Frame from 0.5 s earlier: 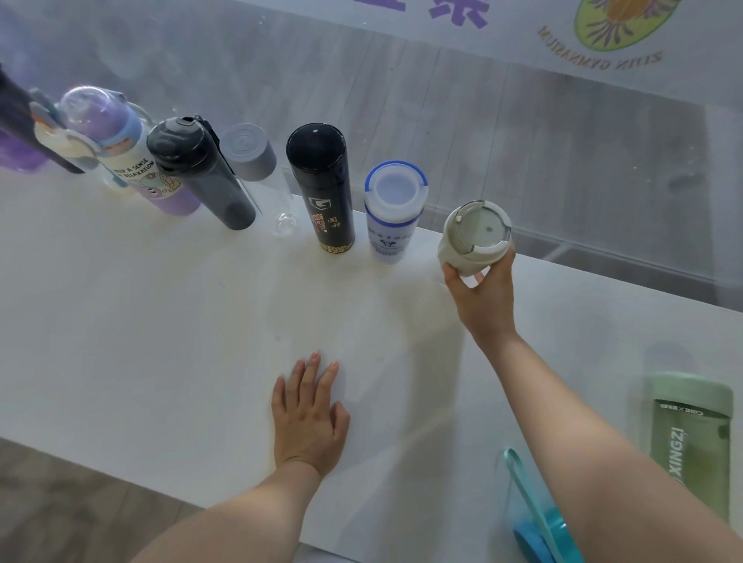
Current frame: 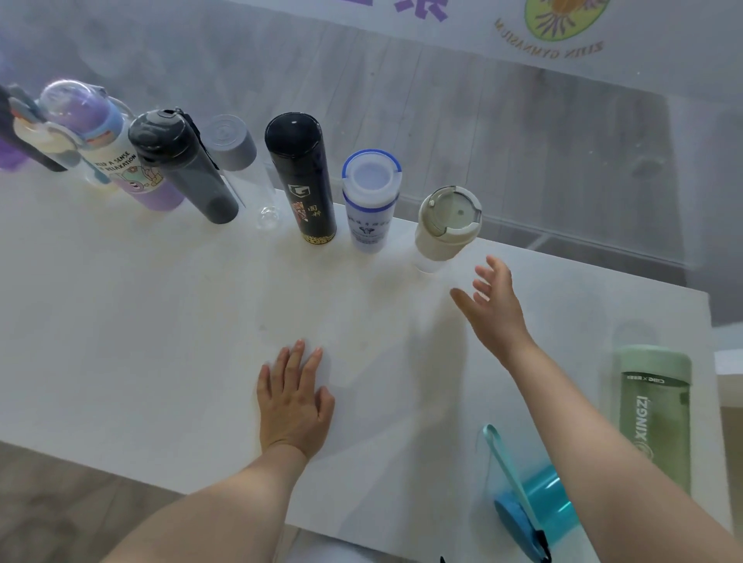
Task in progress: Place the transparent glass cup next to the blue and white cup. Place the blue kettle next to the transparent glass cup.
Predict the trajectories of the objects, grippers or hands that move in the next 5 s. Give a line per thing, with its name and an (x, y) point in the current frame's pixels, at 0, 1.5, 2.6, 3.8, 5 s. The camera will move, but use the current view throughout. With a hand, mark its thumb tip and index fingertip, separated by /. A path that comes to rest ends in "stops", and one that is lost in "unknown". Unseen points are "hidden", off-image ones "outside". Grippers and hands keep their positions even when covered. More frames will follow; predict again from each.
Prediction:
blue plastic bottle with strap: (546, 508) (520, 477) (547, 434) (521, 250) (523, 250)
left hand: (320, 391)/(316, 355) (329, 394)/(316, 358) (328, 393)/(317, 357) (328, 394)/(317, 360) (376, 408)/(360, 364)
right hand: (454, 289)/(485, 258) (489, 500)/(492, 442) (516, 447)/(540, 415) (488, 274)/(520, 246) (626, 440)/(628, 397)

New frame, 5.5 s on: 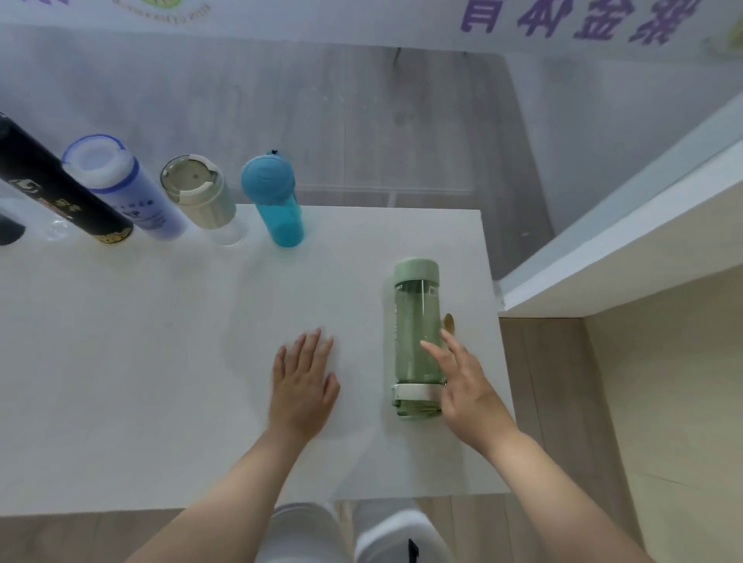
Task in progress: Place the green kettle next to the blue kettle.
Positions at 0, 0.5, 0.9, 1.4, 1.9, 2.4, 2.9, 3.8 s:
green XINGZI bottle: (418, 338) (418, 336) (409, 326) (435, 276) (488, 246) (478, 261) (471, 266) (391, 183)
right hand: (449, 385)/(421, 342) (451, 362)/(402, 349) (422, 366)/(396, 323) (419, 305)/(453, 252) (452, 256)/(503, 227) (437, 279)/(491, 247) (429, 284)/(458, 267) (357, 207)/(402, 179)

